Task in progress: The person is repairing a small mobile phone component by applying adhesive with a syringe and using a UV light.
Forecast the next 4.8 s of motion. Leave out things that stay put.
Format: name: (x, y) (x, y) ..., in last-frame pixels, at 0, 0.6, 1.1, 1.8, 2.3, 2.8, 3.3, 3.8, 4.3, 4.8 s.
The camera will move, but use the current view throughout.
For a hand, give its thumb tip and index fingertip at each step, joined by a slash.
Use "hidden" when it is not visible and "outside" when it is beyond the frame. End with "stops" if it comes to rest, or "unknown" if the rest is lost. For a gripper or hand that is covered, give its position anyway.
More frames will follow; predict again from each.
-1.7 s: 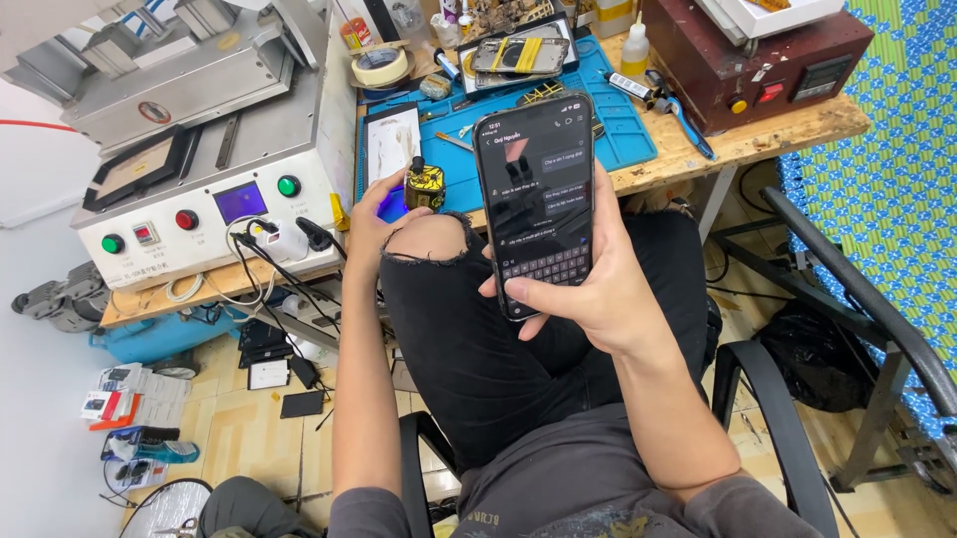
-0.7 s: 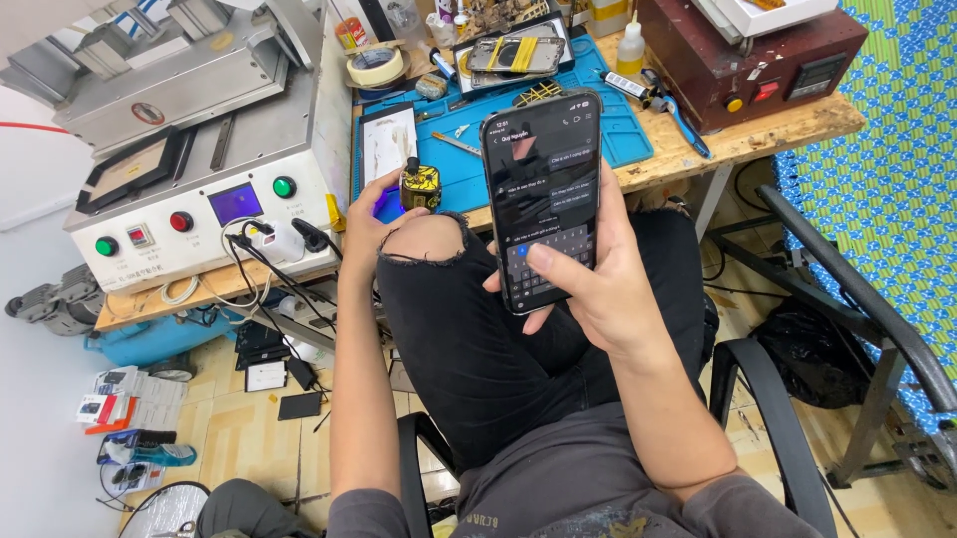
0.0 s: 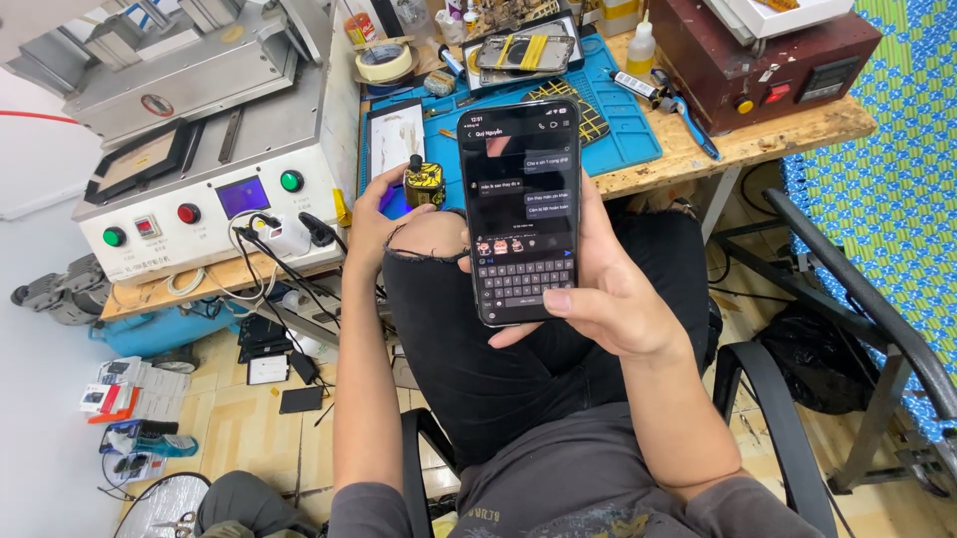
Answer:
black smartphone: (519, 214) (512, 223) (512, 225) (472, 237) (423, 262) (421, 271) (425, 274) (421, 276) (417, 279) (410, 280)
left hand: (430, 206)/(408, 163) (430, 206)/(408, 162) (427, 203)/(403, 156) (485, 368)/(405, 254) (464, 337)/(371, 254) (461, 340)/(373, 267) (467, 340)/(380, 277) (468, 341)/(376, 277) (465, 350)/(370, 273) (458, 346)/(370, 280)
right hand: (543, 294)/(552, 155) (541, 303)/(543, 163) (509, 308)/(532, 168) (503, 291)/(497, 188) (443, 328)/(450, 211) (455, 315)/(446, 223) (423, 324)/(440, 227) (422, 325)/(447, 219) (462, 304)/(457, 220) (425, 335)/(435, 218)

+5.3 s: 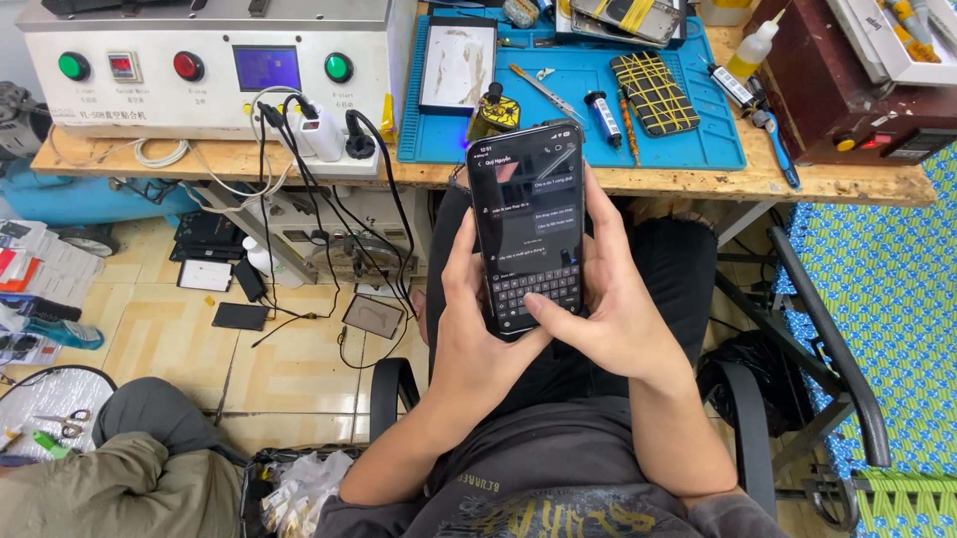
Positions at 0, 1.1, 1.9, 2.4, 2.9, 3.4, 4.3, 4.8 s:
right hand: (529, 292)/(580, 166) (563, 285)/(594, 174) (553, 302)/(586, 169) (533, 291)/(581, 170) (506, 294)/(585, 168) (552, 287)/(595, 173) (525, 306)/(580, 169) (575, 267)/(594, 179)

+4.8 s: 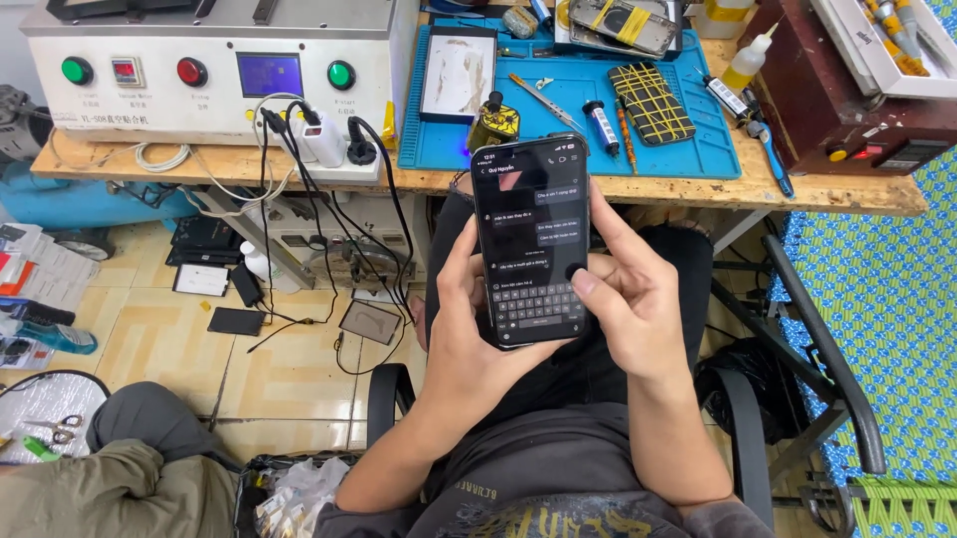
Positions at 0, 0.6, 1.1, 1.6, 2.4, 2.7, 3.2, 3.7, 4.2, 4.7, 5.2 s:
right hand: (574, 272)/(593, 186) (574, 278)/(596, 186) (524, 294)/(587, 182) (556, 306)/(583, 179) (529, 296)/(593, 186) (518, 309)/(593, 184) (553, 287)/(592, 186) (539, 290)/(591, 185) (542, 314)/(587, 178) (551, 304)/(593, 184) (566, 290)/(595, 188)

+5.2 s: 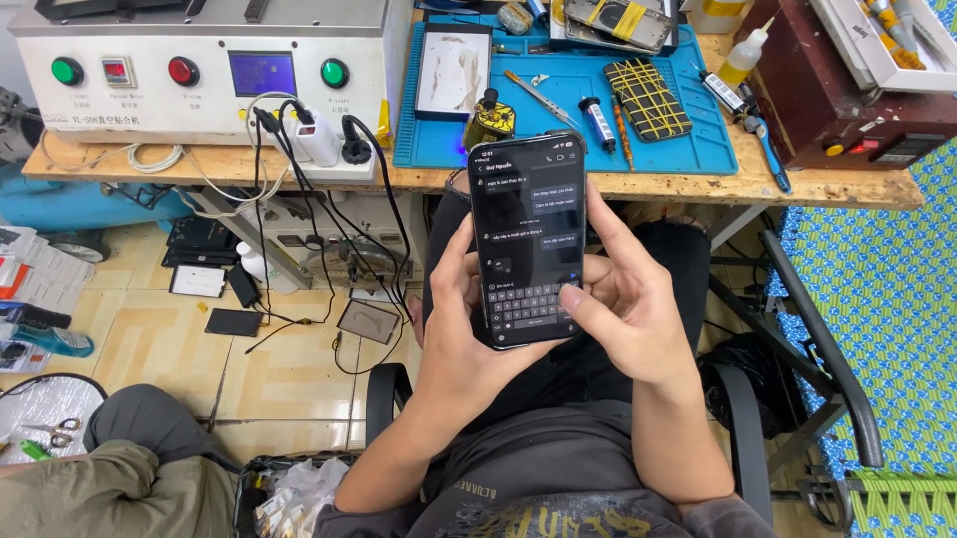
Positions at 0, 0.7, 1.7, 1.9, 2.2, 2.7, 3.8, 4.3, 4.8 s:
right hand: (561, 289)/(589, 186) (558, 287)/(590, 187) (561, 303)/(585, 186) (561, 305)/(587, 186) (561, 307)/(589, 186) (562, 307)/(589, 187) (505, 304)/(578, 180) (502, 305)/(584, 180) (518, 284)/(589, 186)

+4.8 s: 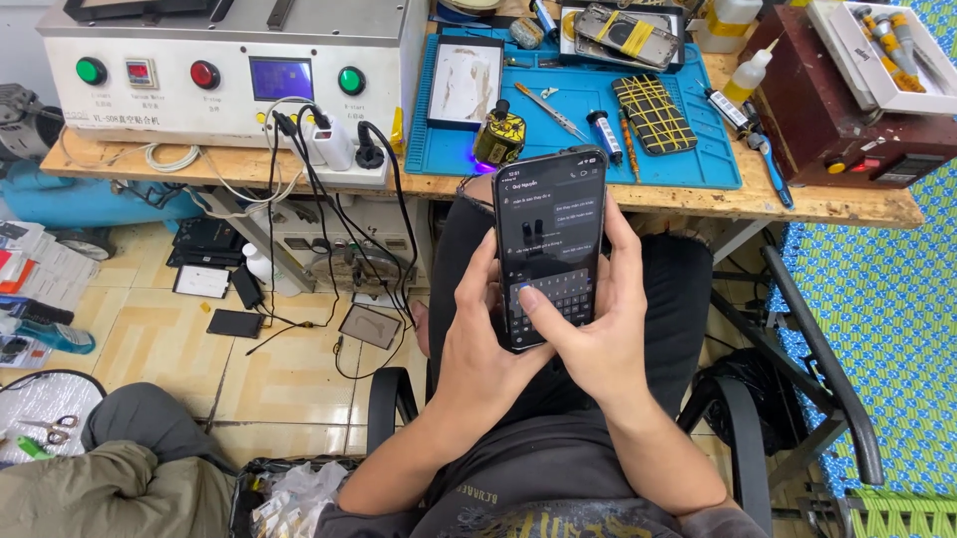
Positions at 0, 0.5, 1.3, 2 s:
right hand: (530, 288)/(601, 195) (583, 280)/(605, 196) (532, 299)/(593, 190) (548, 296)/(593, 190)

